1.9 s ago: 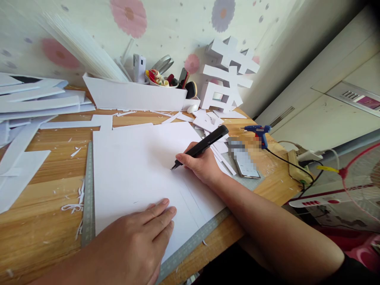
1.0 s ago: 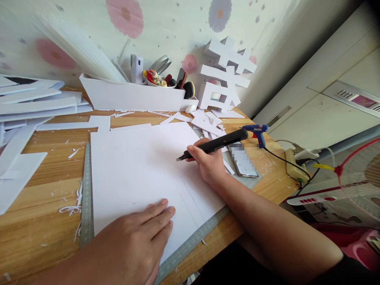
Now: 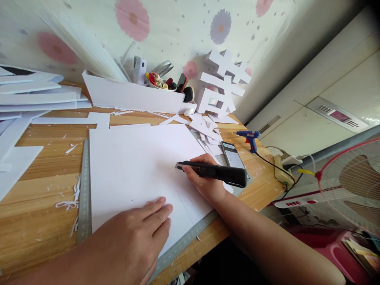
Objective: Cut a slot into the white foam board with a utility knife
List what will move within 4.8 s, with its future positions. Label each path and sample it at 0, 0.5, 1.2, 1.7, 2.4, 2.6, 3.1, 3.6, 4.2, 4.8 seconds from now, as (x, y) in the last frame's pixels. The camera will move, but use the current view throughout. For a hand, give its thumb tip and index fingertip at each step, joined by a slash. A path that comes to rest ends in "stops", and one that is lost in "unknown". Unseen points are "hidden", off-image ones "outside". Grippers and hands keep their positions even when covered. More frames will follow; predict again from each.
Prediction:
black utility knife: (211, 172) (209, 173) (209, 180) (210, 176) (208, 178) (208, 179) (214, 184) (227, 204) (259, 246) (213, 172)
right hand: (184, 167)/(191, 164) (182, 169)/(188, 167) (183, 172)/(187, 174) (182, 171)/(188, 168) (182, 171)/(187, 173) (183, 172)/(187, 174) (187, 178)/(191, 179) (197, 193)/(201, 197) (217, 222)/(220, 226) (182, 169)/(189, 163)

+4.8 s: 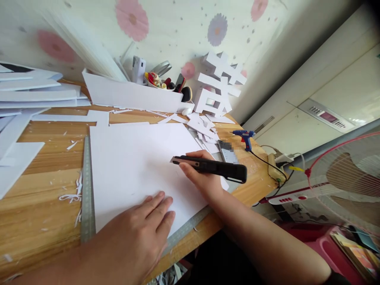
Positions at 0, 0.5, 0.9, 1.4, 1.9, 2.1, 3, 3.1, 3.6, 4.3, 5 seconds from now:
black utility knife: (209, 167) (202, 174) (201, 175) (199, 177) (199, 183) (201, 185) (217, 208) (219, 211) (230, 231) (247, 266) (268, 246)
left hand: (170, 229)/(174, 217) (170, 235)/(174, 217) (169, 233)/(174, 215) (169, 235)/(175, 216) (167, 238)/(174, 218) (166, 231)/(174, 217) (168, 227)/(175, 213) (168, 227)/(176, 212) (168, 225)/(176, 212) (162, 226)/(171, 219) (166, 229)/(175, 217)
right hand: (180, 165)/(187, 159) (175, 169)/(179, 164) (174, 170)/(178, 165) (173, 170)/(177, 166) (174, 175)/(177, 173) (175, 177)/(177, 174) (187, 196)/(188, 196) (188, 199)/(189, 198) (195, 213)/(194, 208) (208, 236)/(208, 229) (223, 225)/(228, 207)

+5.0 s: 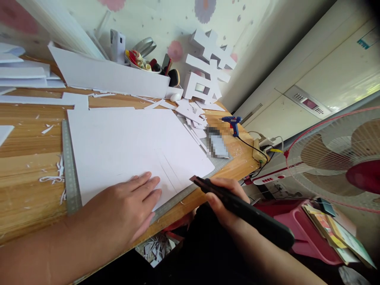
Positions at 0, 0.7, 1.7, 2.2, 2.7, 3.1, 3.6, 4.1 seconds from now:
black utility knife: (240, 209) (195, 187) (197, 198) (194, 194) (204, 194) (213, 194) (186, 207) (211, 170)
narrow white foam strip: (170, 172) hidden (169, 168) (170, 167) (176, 164) (182, 162) (152, 169) hidden
left hand: (152, 203)/(162, 194) (158, 210)/(168, 198) (155, 211)/(167, 191) (148, 208)/(155, 175) (145, 208)/(157, 175) (155, 198)/(157, 171) (140, 145)/(137, 142) unknown
right hand: (205, 197)/(209, 182) (178, 190)/(173, 173) (185, 196)/(178, 190) (186, 194)/(182, 194) unknown

